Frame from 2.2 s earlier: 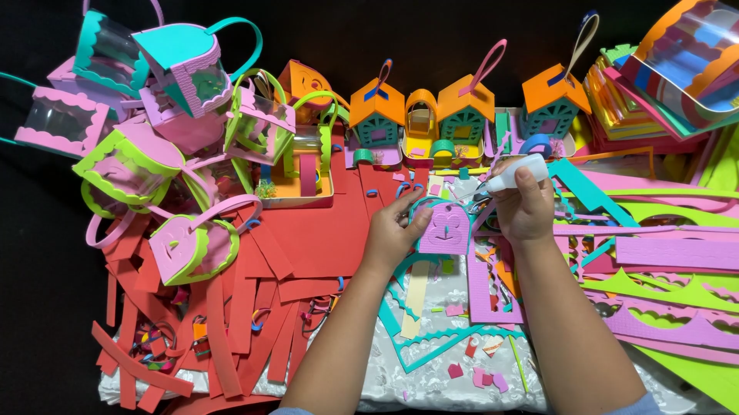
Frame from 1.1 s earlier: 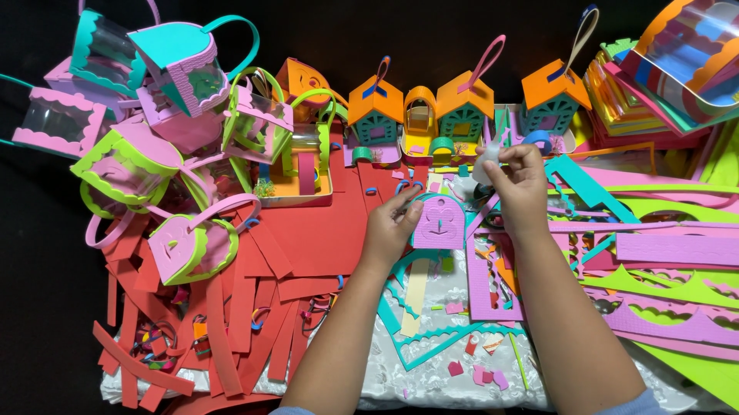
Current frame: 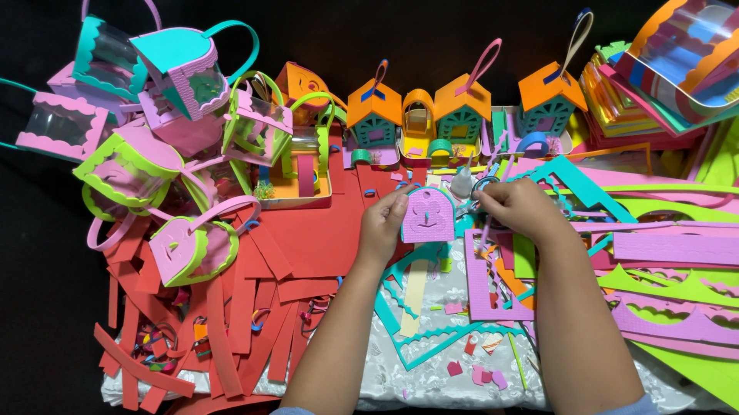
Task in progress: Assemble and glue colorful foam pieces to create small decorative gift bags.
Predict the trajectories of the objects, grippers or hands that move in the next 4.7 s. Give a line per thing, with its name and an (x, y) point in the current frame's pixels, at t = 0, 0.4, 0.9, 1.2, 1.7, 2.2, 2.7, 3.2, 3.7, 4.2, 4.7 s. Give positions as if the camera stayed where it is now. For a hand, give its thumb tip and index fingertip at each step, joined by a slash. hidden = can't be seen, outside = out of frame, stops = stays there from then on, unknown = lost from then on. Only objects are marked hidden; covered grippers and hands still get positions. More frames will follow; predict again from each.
pink and teal foam gift bag: (427, 216) (428, 216) (437, 229) stops
pink foam handle strip: (495, 175) (527, 140) (496, 139) (497, 137) (482, 134) (470, 139) (465, 141) (466, 139) (465, 136) (461, 136) (456, 138)
left hand: (406, 197)/(416, 183) (407, 199)/(416, 187) (424, 207)/(421, 188) (427, 210)/(421, 188) (427, 208)/(421, 187) (428, 209)/(421, 187) (429, 209)/(421, 187) (431, 210)/(422, 187) (428, 210)/(420, 186) stops
right hand: (477, 198)/(489, 216) (513, 170)/(531, 156) (464, 189)/(480, 168) (467, 188)/(484, 163) (461, 196)/(472, 163) (450, 205)/(455, 165) (450, 205)/(452, 164) (450, 207)/(452, 165) (449, 203)/(450, 177) (448, 206)/(449, 194) (449, 207)/(448, 203)

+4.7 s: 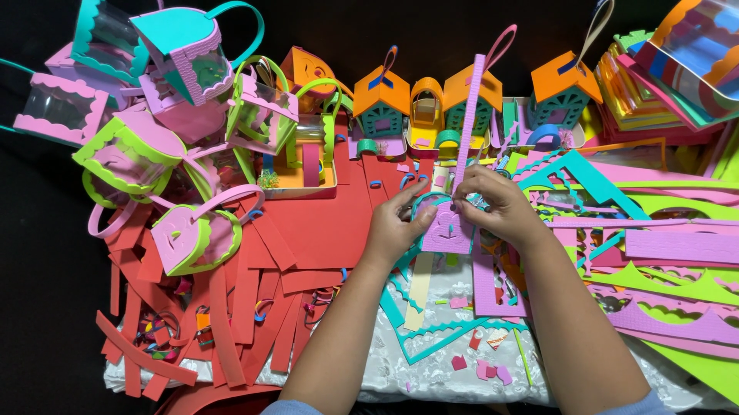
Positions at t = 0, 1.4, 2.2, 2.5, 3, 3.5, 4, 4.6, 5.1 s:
pink and teal foam gift bag: (445, 224) (439, 220) (433, 283) (433, 284) (433, 284) (437, 265) (443, 239) (433, 209) (430, 205)
pink foam handle strip: (466, 130) (450, 134) (487, 193) (494, 200) (493, 200) (465, 195) (460, 199) (499, 228) (491, 232)
left hand: (434, 210)/(424, 180) (442, 216)/(423, 164) (417, 255)/(462, 217) (424, 255)/(465, 224) (422, 256)/(464, 226) (412, 242)/(453, 193) (433, 258)/(431, 176) (453, 239)/(445, 195) (443, 230)/(436, 186)
right hand: (455, 201)/(455, 197) (449, 210)/(455, 193) (487, 166)/(541, 164) (492, 164)/(553, 165) (498, 164)/(540, 159) (503, 160)/(498, 156) (487, 171)/(476, 161) (472, 180)/(470, 175) (450, 193)/(446, 194)

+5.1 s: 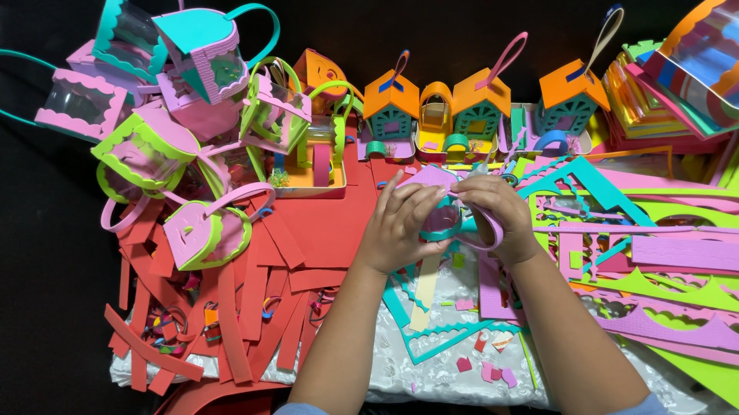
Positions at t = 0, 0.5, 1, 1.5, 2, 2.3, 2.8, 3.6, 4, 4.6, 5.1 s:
pink and teal foam gift bag: (438, 207) (439, 208) (439, 209) (445, 217) (431, 212) (438, 213) (426, 219) (433, 251) (440, 240) (430, 218) (442, 218)
pink foam handle strip: (498, 235) (495, 233) (493, 230) (486, 221) (392, 159) (412, 161) (385, 148) (417, 171) (433, 167) (423, 153) (431, 146)
left hand: (449, 233)/(444, 189) (451, 235)/(448, 186) (451, 235)/(449, 186) (456, 241)/(441, 192) (421, 221)/(408, 172) (434, 229)/(421, 176) (391, 216)/(420, 181) (398, 246)/(447, 205) (399, 225)/(416, 197) (397, 186)/(398, 183) (421, 203)/(423, 181)
right hand: (458, 196)/(454, 197) (457, 196)/(451, 192) (457, 201)/(450, 193) (460, 201)/(465, 176) (460, 242)/(464, 160) (441, 234)/(462, 153) (490, 207)/(460, 153) (449, 205)/(440, 202) (468, 203)/(452, 197) (452, 204)/(440, 187) (450, 202)/(444, 184)

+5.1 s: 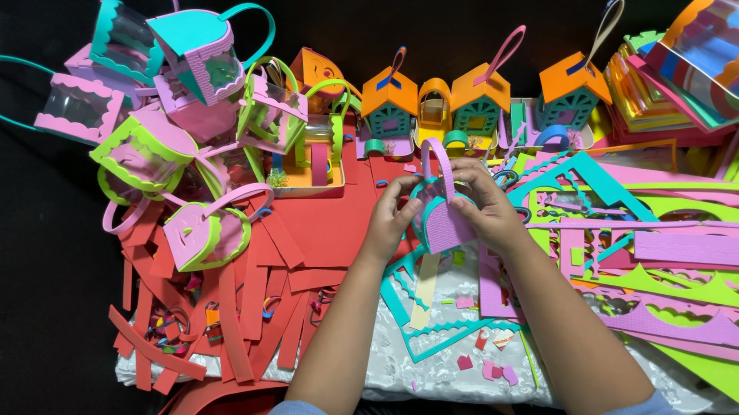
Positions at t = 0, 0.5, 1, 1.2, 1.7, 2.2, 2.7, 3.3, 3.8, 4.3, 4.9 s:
pink and teal foam gift bag: (443, 216) (444, 215) (445, 213) (446, 212) (447, 213) (448, 212) (444, 214) (441, 215) (442, 222) (443, 226) (447, 231)
pink foam handle strip: (431, 143) (429, 144) (433, 144) (432, 144) (431, 145) (432, 145) (427, 147) (432, 151) (418, 153) (423, 154) (437, 160)
left hand: (422, 200)/(423, 179) (422, 202)/(416, 165) (446, 217)/(424, 171) (448, 218)/(426, 173) (448, 214)/(425, 171) (447, 211)/(437, 188) (446, 212)/(428, 193) (448, 214)/(425, 195) (427, 210)/(423, 186) (432, 213)/(452, 192) (446, 212)/(456, 195)
right hand: (451, 199)/(445, 181) (448, 198)/(445, 180) (452, 194)/(454, 189) (453, 194)/(456, 193) (452, 195)/(454, 193) (452, 196)/(454, 194) (449, 198)/(451, 196) (448, 204)/(451, 202) (495, 162)/(490, 161) (479, 186)/(464, 174) (480, 184)/(456, 188)

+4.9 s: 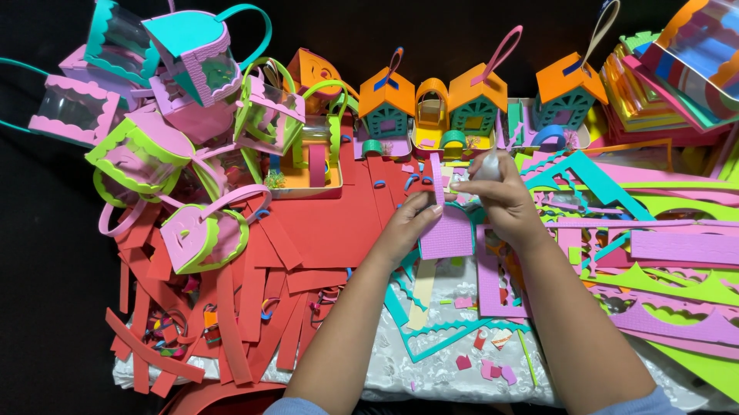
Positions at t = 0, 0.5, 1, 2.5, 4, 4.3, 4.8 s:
pink and teal foam gift bag: (446, 229) (447, 228) (452, 226) (445, 214) (451, 218) stops
white glue bottle: (488, 169) (476, 172) (477, 170) (510, 168) (515, 170) stops
left hand: (444, 210)/(454, 194) (442, 219)/(447, 194) (446, 216)/(452, 178) (435, 201)/(428, 163) (442, 208)/(435, 168) stops
right hand: (478, 183)/(454, 187) (471, 187)/(444, 190) (471, 184)/(447, 189) (505, 168)/(507, 163) (507, 172)/(510, 165) stops

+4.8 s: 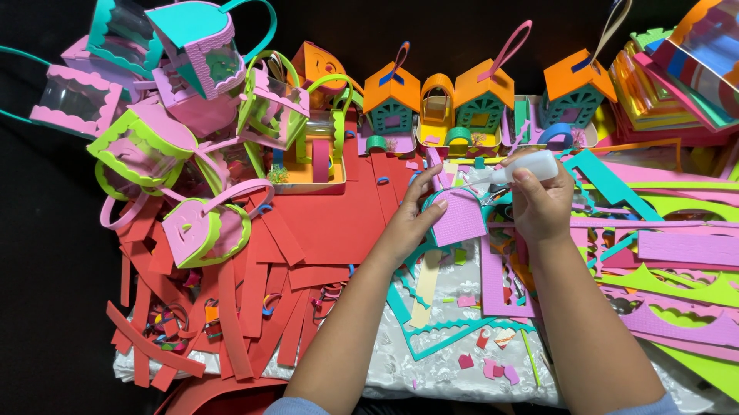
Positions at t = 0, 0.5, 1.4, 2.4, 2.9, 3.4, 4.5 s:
white glue bottle: (525, 169) (523, 170) (523, 170) (480, 176) (479, 177) hidden hidden
pink foam handle strip: (433, 153) (433, 154) (432, 154) (440, 154) (441, 156) (451, 161) (452, 157)
left hand: (446, 206)/(441, 167) (448, 206)/(441, 165) (447, 206)/(441, 166) (446, 213)/(444, 167) (443, 212)/(442, 168) (453, 222)/(455, 177) (456, 216)/(439, 160)
right hand: (516, 171)/(519, 165) (514, 174)/(517, 168) (515, 172)/(520, 164) (478, 180)/(489, 165) (502, 167)/(499, 156) (456, 195)/(470, 172) (455, 198)/(456, 182)

